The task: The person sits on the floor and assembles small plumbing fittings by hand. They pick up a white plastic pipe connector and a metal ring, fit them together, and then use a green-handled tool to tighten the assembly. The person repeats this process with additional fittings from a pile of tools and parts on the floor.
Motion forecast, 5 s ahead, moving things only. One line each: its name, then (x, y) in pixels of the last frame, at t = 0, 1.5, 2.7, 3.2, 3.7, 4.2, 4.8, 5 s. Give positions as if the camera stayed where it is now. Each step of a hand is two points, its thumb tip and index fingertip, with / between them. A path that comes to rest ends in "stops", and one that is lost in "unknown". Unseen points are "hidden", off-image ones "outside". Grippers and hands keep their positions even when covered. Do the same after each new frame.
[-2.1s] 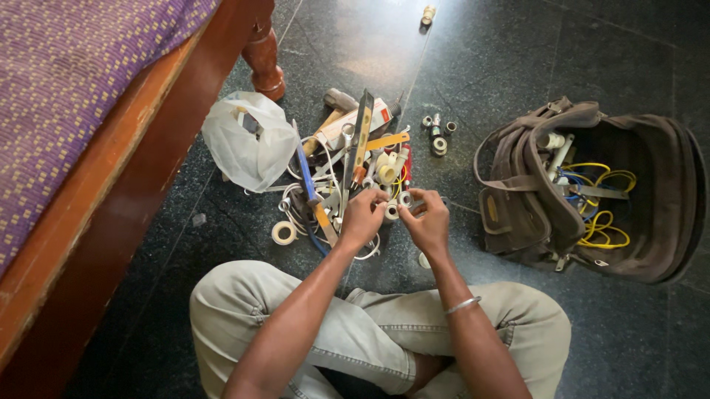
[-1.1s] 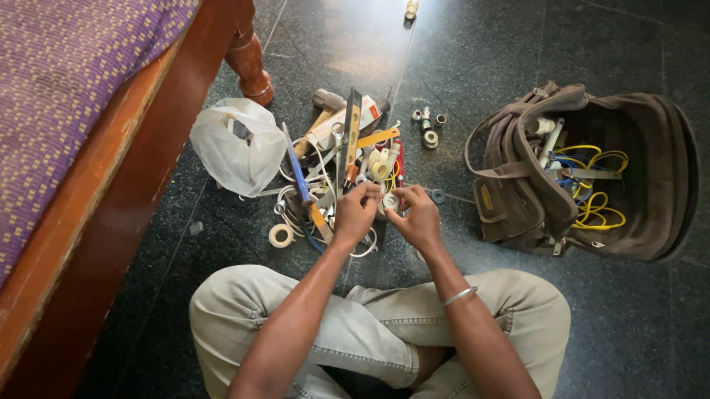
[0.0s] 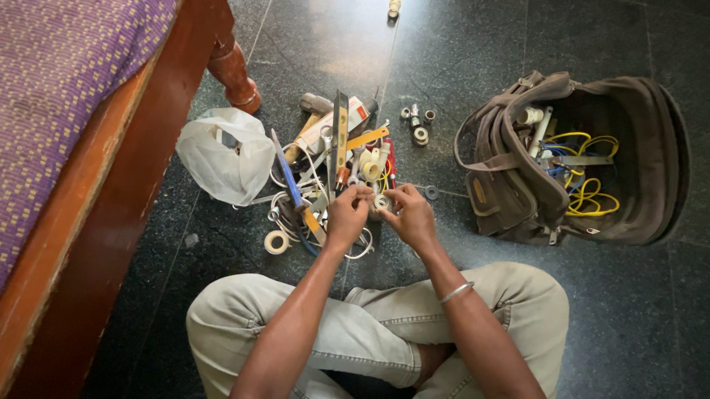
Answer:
left hand: (363, 200)/(369, 191) (364, 200)/(366, 186) (376, 206)/(373, 192) (381, 211)/(374, 197) stops
right hand: (380, 213)/(384, 193) (374, 225)/(378, 201) (444, 174)/(448, 172) (419, 178)/(421, 179) (412, 180)/(413, 182) stops

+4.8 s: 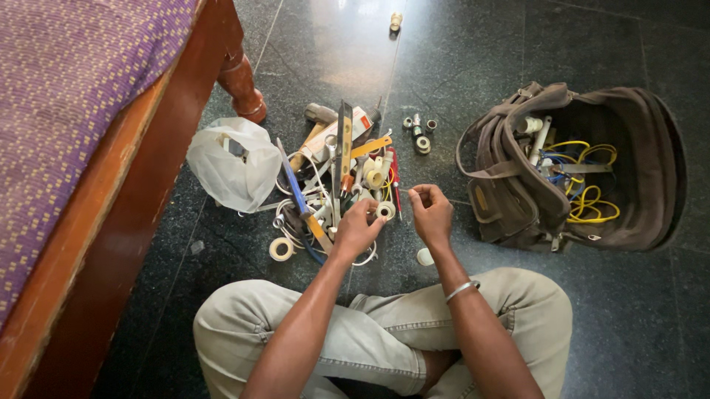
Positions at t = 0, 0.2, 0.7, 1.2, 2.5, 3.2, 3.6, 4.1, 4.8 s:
small white and metal ring fitting: (423, 144) (423, 144) (423, 144) (423, 144) (413, 190) (411, 205) (412, 195) stops
left hand: (384, 218)/(377, 207) (386, 220)/(377, 206) (387, 220)/(377, 203) (388, 217)/(381, 193) (389, 216)/(381, 194) (383, 217)/(376, 202) stops
right hand: (412, 191)/(414, 192) (410, 191)/(414, 191) (410, 185)/(416, 178) (418, 167)/(429, 148) (411, 195)/(416, 186) (399, 216)/(411, 196) (386, 220)/(394, 200) (383, 220)/(393, 201) (390, 217)/(395, 196)

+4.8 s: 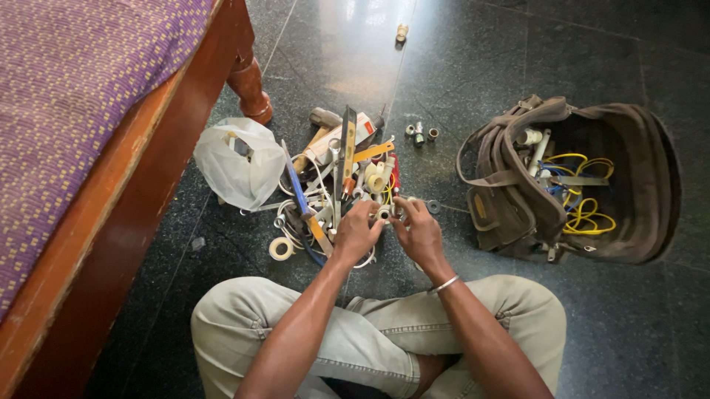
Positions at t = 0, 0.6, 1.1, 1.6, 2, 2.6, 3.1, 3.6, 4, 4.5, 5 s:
left hand: (382, 221)/(377, 207) (382, 221)/(377, 207) (378, 211)/(376, 206) (369, 209)/(375, 199) stops
right hand: (391, 221)/(396, 199) (393, 218)/(400, 196) (391, 220)/(399, 200) (388, 222)/(394, 203) (387, 221)/(391, 201) (384, 225)/(391, 205) (385, 225)/(390, 206) (384, 225)/(391, 202) (382, 226)/(393, 204) (382, 231)/(387, 213) (383, 234)/(389, 218)

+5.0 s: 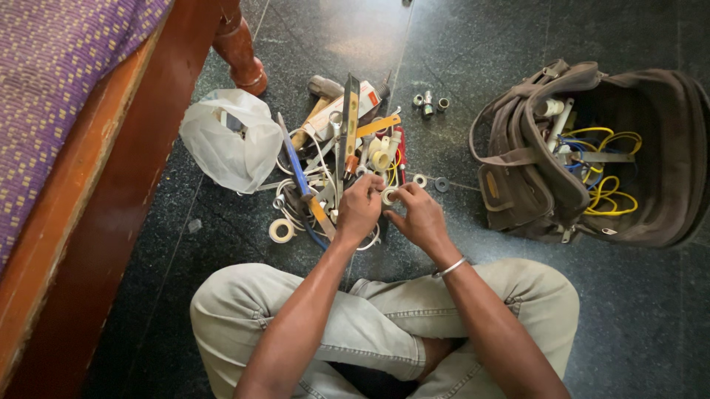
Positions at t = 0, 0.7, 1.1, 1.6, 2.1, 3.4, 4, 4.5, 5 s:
left hand: (373, 190)/(380, 179) (374, 190)/(380, 181) (373, 190)/(380, 181) (374, 190)/(381, 181) (386, 195)/(383, 180) (393, 201)/(388, 182) stops
right hand: (387, 216)/(394, 198) (388, 214)/(393, 198) (388, 214)/(392, 197) (389, 215)/(393, 197) (391, 200)/(404, 189) (444, 178)/(449, 174) stops

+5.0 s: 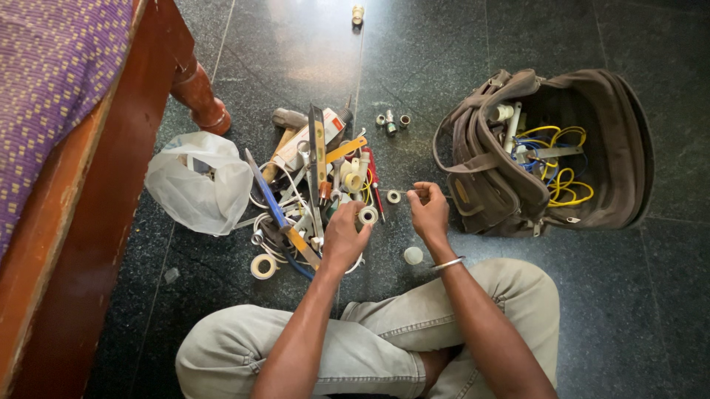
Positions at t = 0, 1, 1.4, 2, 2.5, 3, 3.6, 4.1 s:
small white and metal ring fitting: (394, 196) (394, 196) (394, 196) (394, 196) (393, 202) (392, 207) (389, 217) (395, 200)
right hand: (410, 192)/(416, 187) (410, 193)/(415, 188) (413, 193)/(420, 187) (427, 198)/(440, 182) (398, 216)/(391, 193) (392, 219)/(390, 203) (389, 226)/(396, 213) (394, 202)/(396, 195)

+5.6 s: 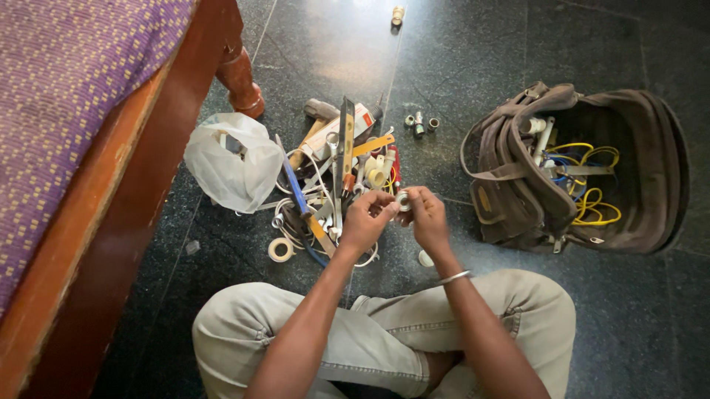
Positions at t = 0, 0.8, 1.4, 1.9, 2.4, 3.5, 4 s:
white plastic pipe connector: (392, 207) (386, 209) (390, 213) (390, 216) (381, 218) stops
small white and metal ring fitting: (403, 201) (392, 207) (395, 212) (395, 217) (400, 228) (411, 231) (409, 230)
left hand: (395, 206)/(394, 202) (383, 204)/(386, 206) (385, 209)/(385, 212) (389, 214)/(390, 215) (382, 216)/(382, 222) (350, 291)/(351, 287) (351, 298)/(353, 290)
right hand: (412, 191)/(400, 195) (381, 218)/(388, 194) (379, 217)/(385, 198) (382, 220)/(391, 203) (388, 228)/(401, 208) (396, 225)/(412, 211) (395, 223)/(410, 210)

